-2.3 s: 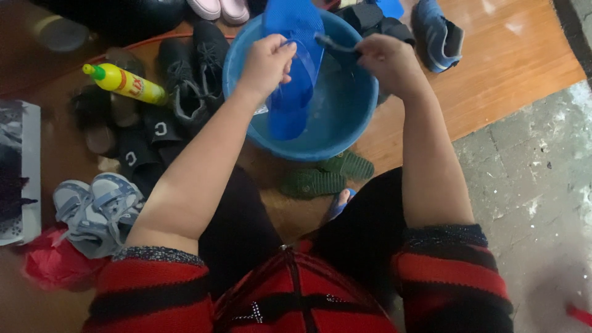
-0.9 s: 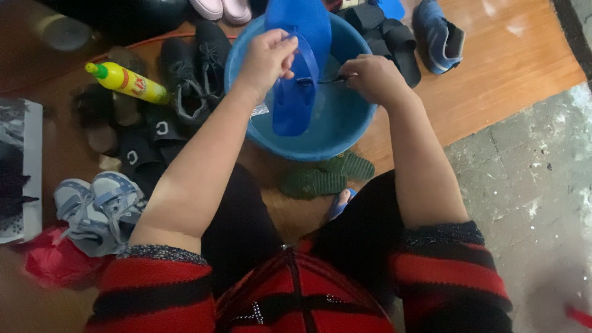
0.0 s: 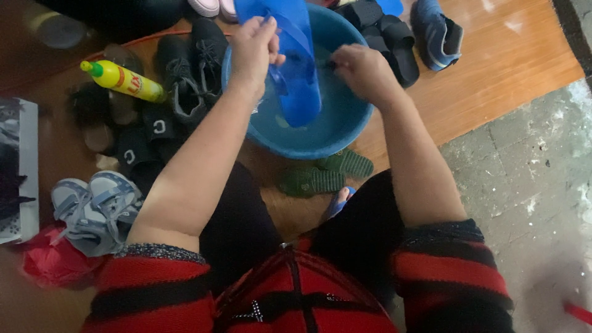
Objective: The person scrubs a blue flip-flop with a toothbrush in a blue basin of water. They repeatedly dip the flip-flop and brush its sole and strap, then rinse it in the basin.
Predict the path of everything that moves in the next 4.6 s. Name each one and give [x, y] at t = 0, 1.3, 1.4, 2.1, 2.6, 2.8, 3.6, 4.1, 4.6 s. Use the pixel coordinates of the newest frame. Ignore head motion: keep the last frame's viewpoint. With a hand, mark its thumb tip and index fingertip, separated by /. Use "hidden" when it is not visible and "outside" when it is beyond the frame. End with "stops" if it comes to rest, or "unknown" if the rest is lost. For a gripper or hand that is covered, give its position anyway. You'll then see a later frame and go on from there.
blue flip-flop: [289, 51] [278, 47] [291, 54] [302, 54] [293, 46] [289, 38] [286, 39] [284, 40] [306, 58]
dark toothbrush: [328, 63] [352, 74] [344, 44] [338, 50] [324, 70] [329, 94] [319, 93] [331, 94] [340, 22]
left hand: [270, 21]/[279, 34] [251, 7]/[264, 20] [275, 22]/[279, 38] [292, 30]/[290, 49] [273, 16]/[275, 30] [267, 10]/[276, 26] [253, 2]/[260, 12] outside/[263, 8] [292, 23]/[295, 38]
right hand: [340, 68]/[333, 60] [372, 76]/[361, 68] [366, 59]/[357, 48] [359, 56]/[351, 47] [347, 72]/[339, 68] [349, 87]/[346, 94] [344, 87]/[334, 86] [357, 91]/[344, 83] [315, 51]/[326, 32]

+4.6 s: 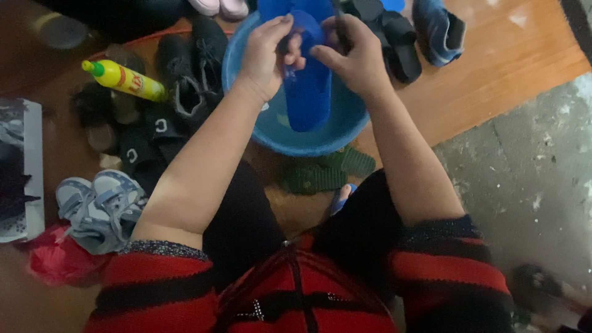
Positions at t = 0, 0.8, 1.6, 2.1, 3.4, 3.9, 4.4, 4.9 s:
blue flip-flop: [305, 56] [318, 47] [305, 46] [309, 53] [311, 61] [310, 59] [305, 53] [305, 52]
dark toothbrush: [339, 19] [366, 6] [362, 19] [376, 12] [381, 18] [387, 14] [367, 35] [357, 46]
left hand: [290, 20]/[293, 35] [312, 59]/[299, 35] [291, 43]/[284, 27] [297, 53]/[295, 36] [297, 64]/[301, 49] [296, 60]/[297, 41] [292, 49]/[288, 52] [291, 46]/[288, 38]
right hand: [314, 48]/[325, 29] [348, 17]/[350, 30] [372, 33]/[365, 22] [388, 30]/[381, 19] [394, 32]/[384, 26] [399, 29]/[392, 19] [384, 46]/[374, 39] [378, 58]/[371, 52]

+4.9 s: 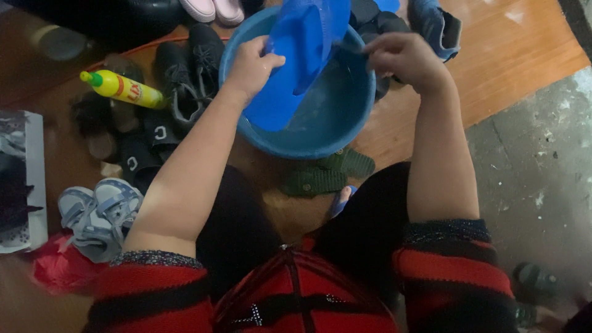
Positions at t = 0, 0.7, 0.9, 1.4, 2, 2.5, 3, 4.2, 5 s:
blue flip-flop: [300, 56] [302, 59] [308, 65] [300, 58] [276, 39] [299, 55] [298, 54] [292, 47] [299, 52]
dark toothbrush: [352, 48] [363, 35] [378, 14] [371, 28] [291, 180] [233, 288] [246, 283] [364, 22] [371, 17]
left hand: [285, 50]/[282, 42] [289, 56]/[289, 56] [294, 67]/[298, 60] [286, 59]/[289, 50] [259, 27]/[254, 32] [281, 55]/[275, 56] [280, 61]/[276, 61] [281, 61]/[274, 37] [285, 53]/[292, 46]
right hand: [372, 59]/[365, 54] [384, 49]/[369, 41] [391, 28]/[386, 16] [388, 37]/[378, 27] [271, 214]/[274, 211] [254, 278]/[230, 266] [261, 282]/[247, 278] [385, 30]/[377, 15] [390, 34]/[380, 24]

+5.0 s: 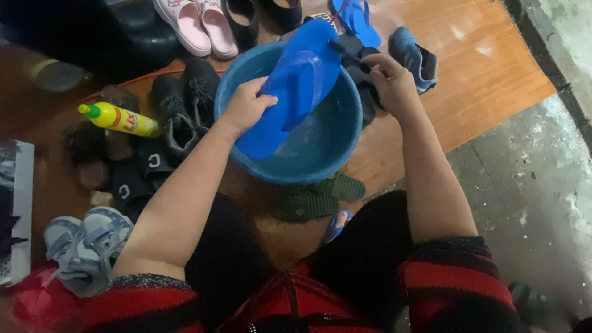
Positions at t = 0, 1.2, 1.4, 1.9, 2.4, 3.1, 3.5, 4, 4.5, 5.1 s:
dark toothbrush: [355, 57] [331, 94] [335, 72] [325, 69] [313, 78] [299, 98] [324, 90] [350, 54] [336, 68] [347, 58]
left hand: [278, 90]/[284, 82] [271, 85]/[272, 79] [280, 89]/[284, 88] [282, 88]/[279, 78] [276, 89]/[268, 98] [273, 88]/[268, 94] [273, 101]/[267, 97] [280, 103]/[289, 93] [277, 100]/[282, 103] [276, 102]/[269, 100]
right hand: [373, 72]/[363, 63] [344, 93]/[336, 85] [353, 81]/[343, 70] [337, 79]/[335, 69] [325, 83]/[324, 81] [332, 100]/[322, 96] [339, 95]/[332, 90] [368, 69]/[362, 60] [356, 77]/[347, 72] [366, 71]/[359, 67]

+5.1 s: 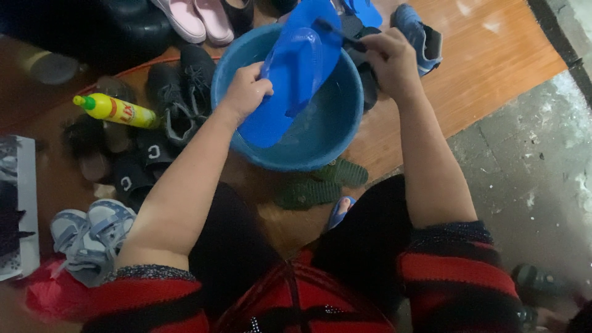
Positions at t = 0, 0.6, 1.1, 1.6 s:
left hand: [273, 86]/[266, 84] [272, 80]/[278, 82] [273, 83]/[283, 70] [267, 83]/[259, 81]
right hand: [367, 49]/[359, 45] [373, 47]/[362, 37] [374, 44]/[366, 34] [377, 42]/[368, 32]

